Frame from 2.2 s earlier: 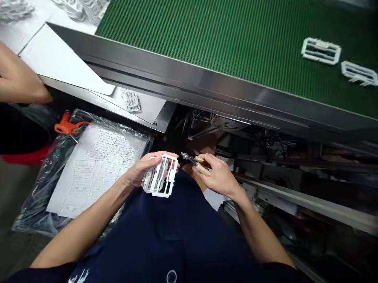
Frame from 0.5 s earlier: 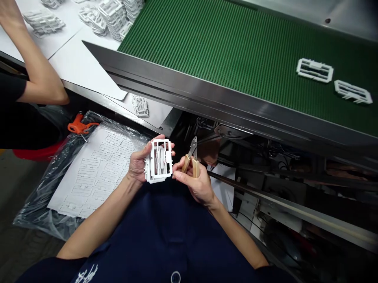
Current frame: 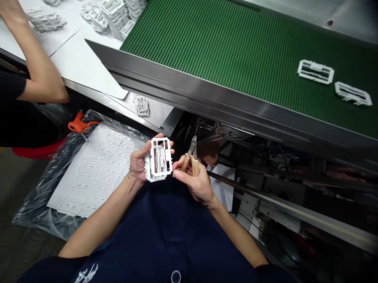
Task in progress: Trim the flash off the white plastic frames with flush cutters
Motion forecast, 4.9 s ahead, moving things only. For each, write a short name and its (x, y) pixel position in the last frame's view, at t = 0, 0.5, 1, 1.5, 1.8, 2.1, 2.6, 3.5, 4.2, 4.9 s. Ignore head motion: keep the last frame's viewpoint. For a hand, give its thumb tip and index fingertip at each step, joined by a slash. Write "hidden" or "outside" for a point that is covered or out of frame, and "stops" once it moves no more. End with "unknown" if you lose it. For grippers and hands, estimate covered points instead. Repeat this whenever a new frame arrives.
flush cutters with tan handles: (191, 156) (191, 155) (194, 154) (195, 154) (194, 154) (193, 154) (192, 154) (185, 151) (182, 147) (169, 143)
stack of white plastic frames: (158, 160) (159, 159) (155, 156) (148, 157) (146, 158) (146, 159) (144, 159) (150, 159) (141, 162) (133, 164)
left hand: (154, 141)/(161, 136) (155, 139)/(162, 136) (147, 140)/(155, 131) (141, 148)/(146, 132) (140, 150)/(144, 133) (142, 151)/(145, 134) (135, 148)/(141, 134) (142, 146)/(148, 136) (130, 152)/(134, 139) (118, 155)/(121, 143)
right hand: (175, 173)/(179, 167) (175, 172)/(179, 165) (176, 169)/(181, 162) (175, 168)/(181, 162) (175, 168)/(180, 162) (175, 169)/(180, 163) (171, 170)/(177, 163) (168, 165)/(173, 160) (164, 166)/(170, 157) (151, 164)/(158, 155)

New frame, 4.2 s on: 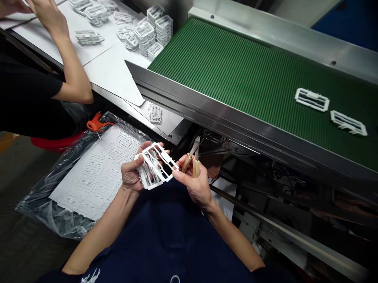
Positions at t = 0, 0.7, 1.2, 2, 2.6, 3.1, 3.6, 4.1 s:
flush cutters with tan handles: (193, 157) (181, 152) (181, 150) (179, 152) (185, 156) (170, 110) (169, 114) (169, 114)
stack of white plastic frames: (154, 167) (144, 168) (143, 165) (136, 161) (131, 134) (98, 155) (114, 146) (115, 149)
left hand: (145, 157)/(150, 145) (133, 157)/(137, 147) (131, 155)/(135, 146) (130, 149)/(131, 146) (136, 125)/(134, 124) (106, 151)/(101, 149) (121, 141)/(118, 136) (113, 147)/(112, 150)
right hand: (174, 174)/(180, 166) (162, 170)/(169, 162) (163, 167)/(169, 160) (167, 163)/(171, 160) (173, 159)/(178, 160) (166, 115)/(174, 110) (118, 136)/(116, 134) (119, 137)/(118, 134)

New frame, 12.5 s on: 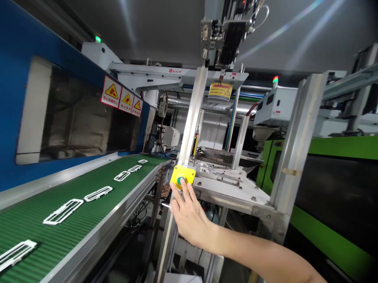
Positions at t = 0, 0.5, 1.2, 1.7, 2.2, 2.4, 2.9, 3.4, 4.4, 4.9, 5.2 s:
right hand: (178, 215)/(176, 206) (177, 204)/(177, 199) outside outside outside outside outside unknown

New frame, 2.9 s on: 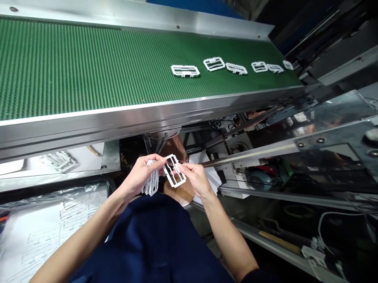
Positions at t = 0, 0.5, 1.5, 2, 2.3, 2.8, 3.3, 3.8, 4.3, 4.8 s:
flush cutters with tan handles: hidden hidden (91, 151) (91, 151) (91, 151) (93, 154) (122, 207) (120, 213) (123, 211) (138, 184)
stack of white plastic frames: (150, 179) (141, 175) (103, 202) (68, 233) (64, 255) outside (69, 265) (72, 263) (77, 269) (94, 257)
single white plastic frame: (174, 171) (170, 174) (140, 189) (108, 234) (93, 256) (96, 276) (102, 260) (103, 261) (106, 260) (113, 246)
left hand: (167, 159)/(165, 165) (164, 162)/(160, 166) (126, 180)/(128, 185) (88, 221)/(98, 221) (84, 238)/(92, 239) (82, 262)/(88, 264) (91, 245)/(95, 248) (94, 243)/(97, 248) (100, 239)/(103, 243) (114, 229)/(122, 218)
right hand: (179, 164)/(173, 170) (175, 168)/(171, 173) (144, 181)/(146, 189) (113, 215)/(119, 219) (94, 161)/(103, 154) (100, 159)/(105, 156) (128, 209)/(123, 200) (128, 212)/(121, 203) (131, 206)/(133, 200) (136, 193)/(147, 188)

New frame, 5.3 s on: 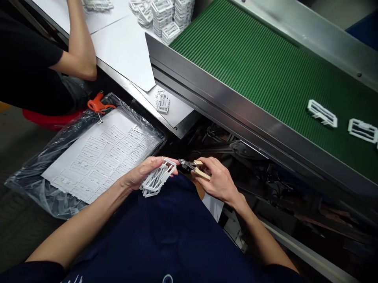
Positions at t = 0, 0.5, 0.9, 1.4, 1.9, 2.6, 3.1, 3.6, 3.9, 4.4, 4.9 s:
flush cutters with tan handles: (193, 167) (191, 169) (194, 163) (186, 152) (188, 147) (201, 149) (202, 150) (201, 150) (200, 148) (202, 144) (199, 142)
stack of white plastic frames: (155, 181) (154, 183) (155, 183) (159, 184) (161, 182) (157, 175) (157, 181) (158, 181) (159, 180) (160, 174) (158, 173)
single white plastic frame: (161, 175) (160, 177) (161, 176) (162, 177) (164, 175) (177, 178) (179, 181) (177, 181) (177, 180) (177, 170) (176, 166)
left hand: (166, 159)/(177, 163) (166, 161)/(178, 164) (165, 157)/(179, 162) (168, 158)/(180, 155) (168, 155)/(182, 154) (178, 163)/(177, 164) (177, 163)/(173, 174) (177, 162)/(173, 172) (177, 161)/(172, 171) (170, 146)/(177, 158) (171, 151)/(176, 157)
right hand: (196, 174)/(196, 164) (194, 175)/(195, 166) (191, 168)/(195, 170) (174, 165)/(180, 161) (177, 157)/(183, 156) (186, 161)/(191, 157) (188, 164)/(192, 160) (189, 162)/(191, 160) (188, 160)/(190, 159) (190, 154)/(192, 152) (187, 151)/(190, 149)

